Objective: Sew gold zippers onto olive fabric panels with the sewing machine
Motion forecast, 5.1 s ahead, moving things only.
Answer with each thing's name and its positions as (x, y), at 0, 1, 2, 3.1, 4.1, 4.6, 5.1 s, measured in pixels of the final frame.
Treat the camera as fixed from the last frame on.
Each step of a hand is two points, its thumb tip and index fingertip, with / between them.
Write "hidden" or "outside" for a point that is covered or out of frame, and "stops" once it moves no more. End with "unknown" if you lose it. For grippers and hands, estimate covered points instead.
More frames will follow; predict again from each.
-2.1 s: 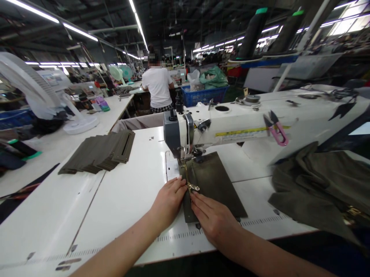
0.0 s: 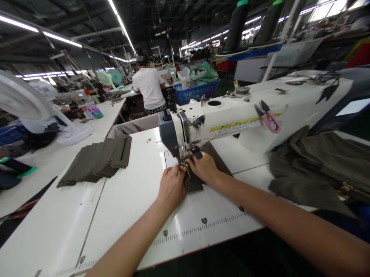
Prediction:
olive fabric panel with gold zipper: (202, 168) (205, 158) (203, 154) (197, 154) (200, 171) (211, 178) (213, 181)
left hand: (181, 183)/(188, 171) (182, 176)/(187, 169) (184, 170)/(187, 172) (183, 173)/(186, 172) (175, 172)/(175, 184) (226, 209)/(231, 190) (197, 186)/(203, 187)
right hand: (190, 163)/(191, 163) (192, 173)/(188, 171) (191, 167)/(186, 167) (209, 161)/(206, 163) (204, 155)/(204, 151) unknown

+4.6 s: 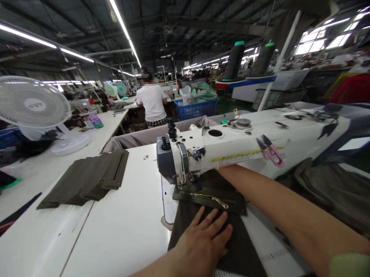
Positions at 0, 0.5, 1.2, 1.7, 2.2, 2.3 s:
olive fabric panel with gold zipper: (211, 212) (214, 218) (212, 215) (210, 212) (209, 211) (211, 213)
left hand: (229, 257)/(234, 229) (195, 224)/(203, 225) (178, 199)/(183, 199) (178, 195)/(182, 196) stops

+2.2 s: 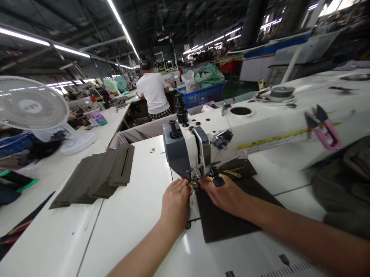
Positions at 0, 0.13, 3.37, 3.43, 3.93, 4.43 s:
right hand: (205, 185)/(201, 191) (205, 186)/(201, 191) outside outside outside outside

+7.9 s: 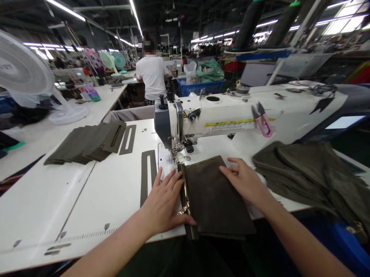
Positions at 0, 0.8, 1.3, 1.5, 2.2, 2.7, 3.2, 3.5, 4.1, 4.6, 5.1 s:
olive fabric panel with gold zipper: (214, 197) (211, 191) (206, 180) (206, 179) (203, 191) (208, 194) (207, 194) (206, 186) (206, 184) (206, 190) (204, 176)
olive slotted zipper facing: (149, 177) (149, 177) (149, 177) (152, 187) (161, 194) (182, 208) (182, 204) (178, 202) (175, 195) (181, 199) (182, 187)
left hand: (198, 225)/(186, 180) (197, 223)/(186, 170) (177, 226)/(178, 200) (156, 217)/(157, 195) (158, 199)/(163, 180) (170, 190)/(179, 183) (175, 183)/(178, 182) (175, 182)/(177, 181) (171, 183)/(180, 177) (172, 183)/(179, 177) (174, 172)/(179, 168)
right hand: (221, 166)/(225, 160) (193, 189)/(187, 172) (192, 192)/(183, 178) (189, 189)/(180, 176) (188, 181)/(180, 169) (188, 186)/(180, 172) (189, 183)/(180, 169) (181, 185)/(177, 166) (182, 184)/(181, 164) (186, 188)/(177, 171) (188, 177)/(178, 164)

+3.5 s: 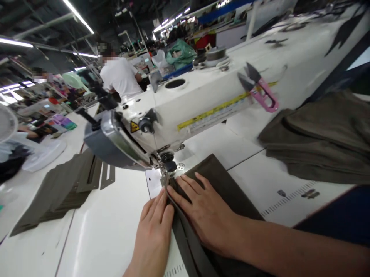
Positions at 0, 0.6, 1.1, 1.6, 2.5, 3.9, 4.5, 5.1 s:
olive fabric panel with gold zipper: (213, 204) (212, 197) (214, 212) (206, 191) (203, 191) (200, 186) (201, 181) (196, 170)
olive slotted zipper facing: (185, 235) (179, 225) (188, 227) (186, 208) (189, 207) (178, 196) (178, 190) (173, 181)
left hand: (170, 214)/(174, 208) (167, 215)/(177, 201) (166, 217)/(176, 202) (166, 198)/(173, 187) (168, 195)/(173, 185) (167, 211)/(175, 200) (169, 204)/(175, 195) (163, 186)/(169, 180)
right hand: (180, 213)/(168, 188) (181, 213)/(173, 184) (188, 215)/(170, 196) (188, 195)/(171, 183) (187, 193)/(170, 182) (191, 242)/(182, 232) (192, 235)/(183, 225) (180, 204)/(174, 200)

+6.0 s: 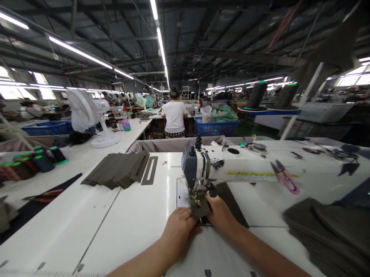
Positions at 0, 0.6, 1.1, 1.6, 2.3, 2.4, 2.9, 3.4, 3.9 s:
olive fabric panel with gold zipper: (221, 203) (221, 202) (221, 203) (222, 201) (221, 195) (220, 195) (219, 194) stops
left hand: (200, 224)/(201, 221) (198, 220)/(198, 224) (201, 221)/(199, 225) (196, 221)/(201, 218) (195, 205)/(199, 205) (195, 205)/(198, 204) (193, 203)/(197, 201) (194, 199)/(194, 203) (193, 199)/(194, 202)
right hand: (207, 203)/(201, 204) (204, 199)/(204, 200) (207, 189)/(206, 193) (211, 220)/(200, 215) (207, 204)/(201, 208) (206, 202)/(201, 207) (205, 199)/(202, 205) stops

